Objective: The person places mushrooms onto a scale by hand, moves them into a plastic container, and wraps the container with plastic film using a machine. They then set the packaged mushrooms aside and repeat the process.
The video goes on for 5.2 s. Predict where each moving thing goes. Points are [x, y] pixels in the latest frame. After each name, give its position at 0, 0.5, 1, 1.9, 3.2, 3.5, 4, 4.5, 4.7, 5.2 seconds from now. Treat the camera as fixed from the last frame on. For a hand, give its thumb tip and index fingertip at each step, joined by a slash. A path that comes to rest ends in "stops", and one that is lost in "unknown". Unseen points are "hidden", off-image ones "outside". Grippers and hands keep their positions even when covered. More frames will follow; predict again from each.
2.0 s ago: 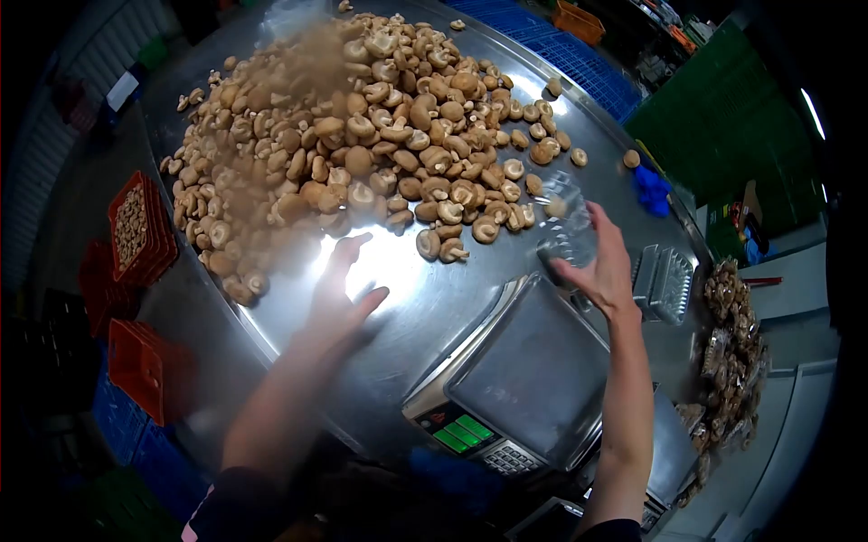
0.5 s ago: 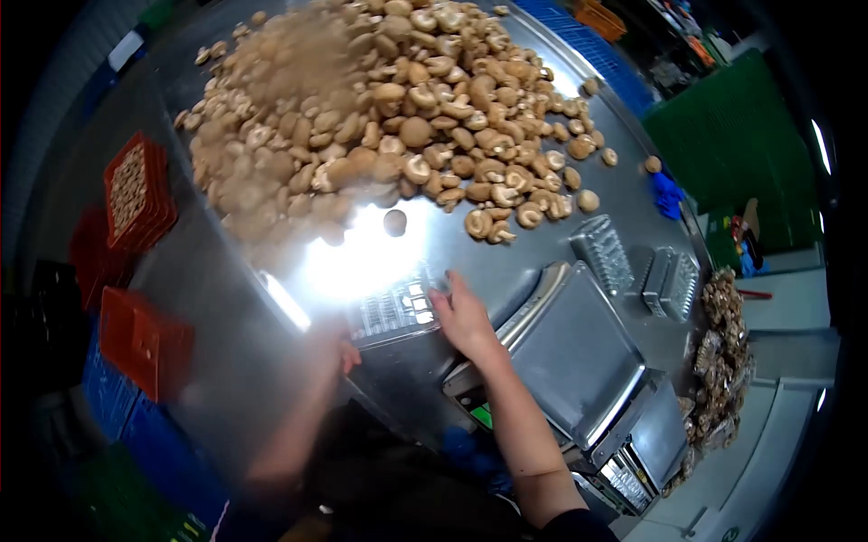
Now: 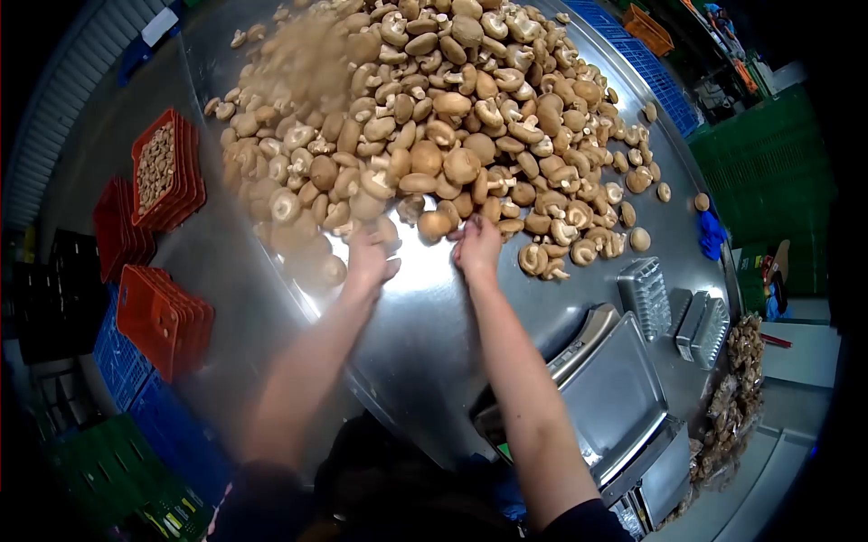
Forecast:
clear plastic tray: [423, 247] [441, 238] [555, 354] [611, 423] [611, 423] [610, 425] [663, 498] [670, 504] stops
sheet of plastic film: hidden hidden hidden hidden hidden hidden [589, 476] [589, 476] [589, 477] [674, 441]
mushroom with pale underside: hidden [486, 244] [581, 389] [601, 472] hidden hidden hidden hidden hidden hidden
left hand: [385, 240]/[387, 227] [400, 248]/[399, 233] [503, 354]/[511, 347] [574, 434]/[599, 410] [572, 427]/[585, 394] [582, 411]/[598, 373] [651, 491]/[670, 465] [644, 505]/[663, 504] [632, 518]/[640, 516] [717, 478]/[719, 465]
right hand: [468, 223]/[462, 218] [497, 239]/[492, 222] [593, 372]/[598, 351] [598, 486]/[627, 463] [627, 451]/[649, 434] [623, 445]/[646, 419] [669, 514]/[683, 494] [653, 534]/[670, 524] [641, 540]/[648, 535] [705, 525]/[711, 513]

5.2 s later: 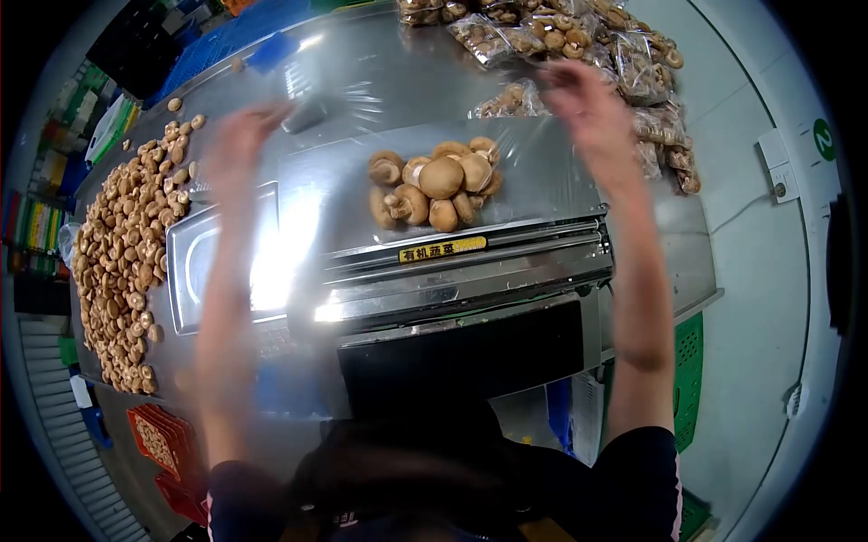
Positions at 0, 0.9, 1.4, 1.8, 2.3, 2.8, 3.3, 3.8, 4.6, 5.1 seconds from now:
clear plastic tray: [434, 188] [436, 365] [403, 437] [406, 517] [364, 466] hidden hidden hidden hidden hidden
clear plastic tray: hidden hidden hidden hidden hidden [218, 176] [218, 176] [211, 181] [137, 345] [174, 281]
sheet of plastic film: [418, 142] [433, 356] [401, 434] [410, 506] [392, 438] hidden hidden hidden hidden hidden
left hand: [259, 125]/[275, 110] [352, 351]/[355, 352] [356, 418]/[354, 435] [378, 483]/[378, 455] [349, 426]/[403, 446] [193, 393]/[181, 386] [150, 351]/[134, 339] [150, 323]/[135, 316] [117, 332]/[124, 335] [159, 305]/[167, 297]
right hand: [560, 84]/[549, 66] [520, 334]/[522, 337] [459, 414]/[457, 418] [367, 491]/[356, 484] [408, 457]/[395, 426] [490, 92]/[476, 84] [181, 225]/[185, 210] [214, 202]/[208, 160] [121, 307]/[135, 308] [184, 265]/[186, 270]

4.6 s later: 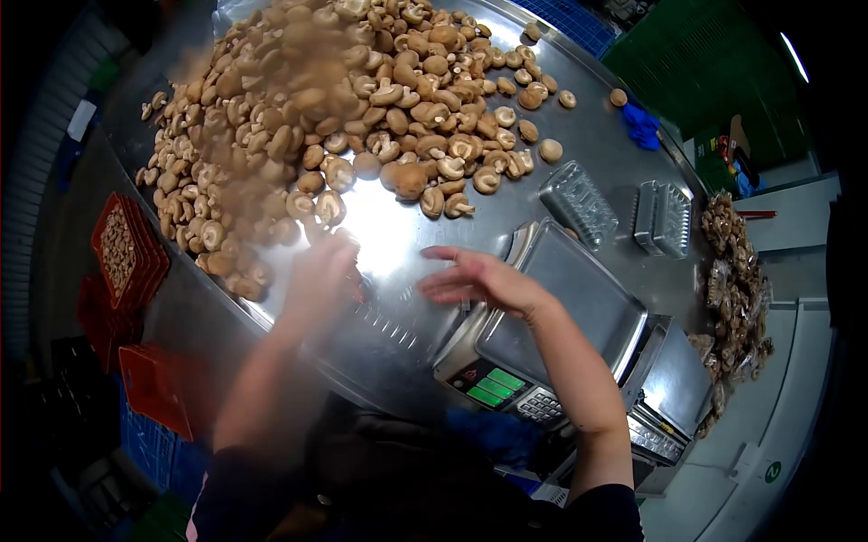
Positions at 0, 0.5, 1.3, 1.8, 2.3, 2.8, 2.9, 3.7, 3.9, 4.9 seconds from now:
clear plastic tray: [389, 310] [433, 219] [437, 187] [570, 328] [610, 376] stops
round tan mushroom: hidden hidden [470, 148] [592, 298] [608, 326] [637, 343] [624, 361] [600, 381] stops
brown mushroom: hidden hidden hidden hidden hidden [634, 326] [634, 326] [634, 326] [616, 300] [609, 355]
small tan mushroom: hidden hidden hidden hidden hidden [566, 293] [531, 285] hidden hidden hidden
left hand: [350, 249]/[354, 260] [386, 228]/[391, 220] [377, 198]/[377, 182] [508, 318]/[512, 302] [515, 332]/[513, 314] [564, 296]/[567, 271] [529, 291]/[525, 266] [541, 386]/[559, 323] [553, 388]/[570, 315] [583, 334]/[587, 316]
right hand: [450, 258]/[425, 251] [468, 227]/[469, 237] [484, 214]/[486, 187] [575, 357]/[590, 333] [600, 375]/[619, 357] [635, 358]/[652, 336] [621, 375]/[643, 354] [612, 351]/[636, 336] [603, 294]/[616, 271] [589, 347]/[605, 327]

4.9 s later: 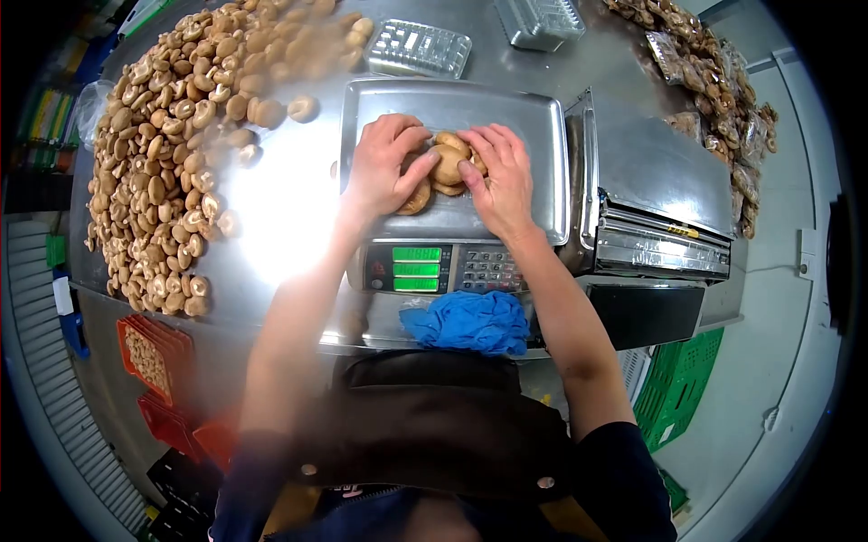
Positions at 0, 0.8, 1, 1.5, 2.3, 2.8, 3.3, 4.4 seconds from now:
clear plastic tray: [441, 176] [441, 176] [441, 176] [441, 176] [441, 176] [441, 176] [479, 173] [708, 200]
sheet of plastic film: hidden hidden hidden hidden hidden [665, 256] [665, 256] [693, 258]
round tan mushroom: [488, 197] [488, 197] [488, 197] [488, 197] [488, 197] [488, 197] [504, 195] [705, 211]
brown mushroom: [477, 160] [511, 130] [473, 156] [506, 149] [482, 157] [468, 162] [478, 158] [701, 189]
round tan mushroom: [449, 164] [445, 168] [446, 166] [444, 169] [430, 158] [421, 161] [429, 163] [696, 192]
left hand: [432, 156]/[428, 136] [427, 167]/[420, 125] [451, 178]/[448, 137] [449, 179]/[440, 137] [436, 170]/[428, 129] [365, 159]/[346, 134] [423, 167]/[395, 145] [642, 246]/[670, 230]
right hand: [458, 167]/[467, 135] [488, 158]/[516, 104] [467, 175]/[475, 129] [497, 164]/[513, 122] [457, 181]/[447, 142] [534, 163]/[556, 127] [491, 161]/[523, 135] [727, 267]/[728, 249]

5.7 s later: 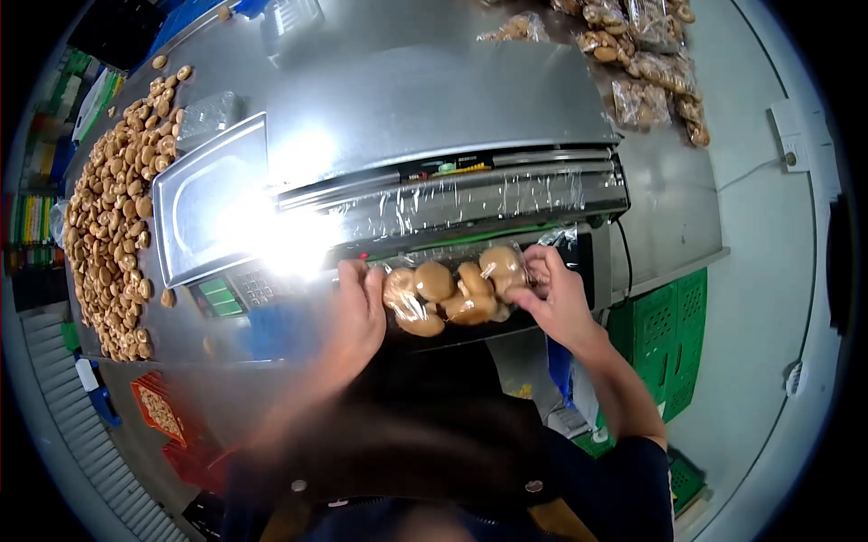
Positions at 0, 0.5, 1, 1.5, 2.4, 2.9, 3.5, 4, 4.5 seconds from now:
clear plastic tray: [452, 291] [415, 355] [387, 447] [349, 473] hidden hidden hidden hidden hidden
clear plastic tray: hidden hidden hidden hidden [213, 116] [213, 116] [195, 126] [154, 329] [154, 285]
sheet of plastic film: [454, 286] [423, 349] [390, 443] [357, 464] hidden hidden hidden hidden hidden
left hand: [371, 271]/[364, 274] [306, 315]/[308, 335] [342, 385]/[346, 380] [402, 416]/[401, 450] [192, 336]/[179, 317] [170, 330]/[165, 320] [145, 288]/[132, 277] [123, 327]/[128, 325] [135, 303]/[134, 295]
right hand: [510, 290]/[527, 264] [533, 311]/[540, 341] [357, 420]/[352, 419] [417, 404]/[390, 377] [218, 175]/[224, 170] [179, 141]/[171, 116] [185, 146]/[176, 107] [116, 303]/[130, 317] [148, 268]/[152, 259]

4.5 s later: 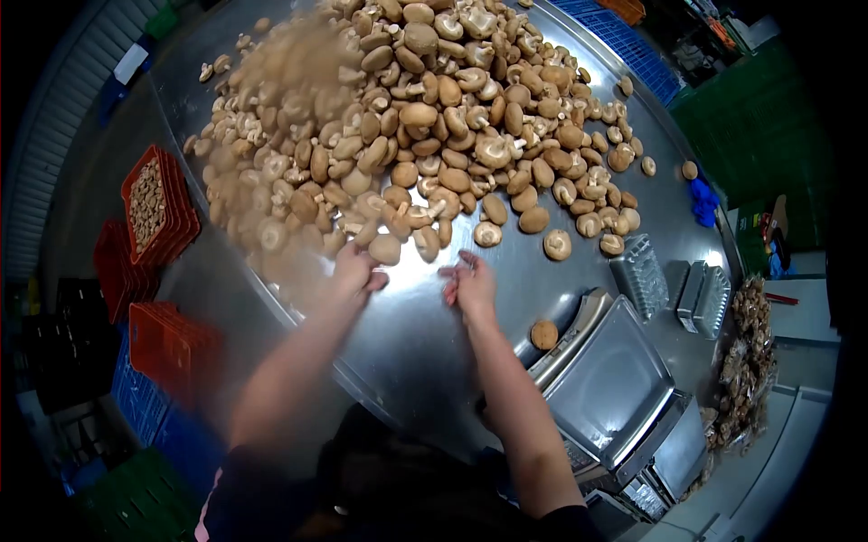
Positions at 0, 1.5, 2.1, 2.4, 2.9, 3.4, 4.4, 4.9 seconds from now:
clear plastic tray: [411, 260] [597, 399] [589, 397] [589, 397] [589, 397] [589, 397] [589, 397] [604, 413]
small stemmed mushroom: hidden [634, 408] [642, 417] [611, 407] [612, 408] [613, 408] [613, 408] hidden
large tan mushroom: hidden [570, 255] [570, 255] [570, 255] [623, 344] [663, 438] [610, 429] [618, 431]
large brown mushroom: hidden [549, 229] [549, 229] [549, 229] [542, 231] [625, 415] [605, 408] [607, 420]
left hand: [376, 256]/[380, 239] [570, 395]/[584, 372] [583, 361]/[593, 337] [540, 243]/[555, 216] [538, 247]/[550, 211] [610, 431]/[643, 412] [600, 399]/[591, 349] [607, 426]/[597, 389]
right hand: [458, 268]/[460, 253] [612, 427]/[625, 419] [638, 430]/[663, 418] [618, 420]/[645, 397] [554, 254]/[558, 241] [657, 453]/[678, 432] [624, 451]/[647, 432] [624, 452]/[647, 410]

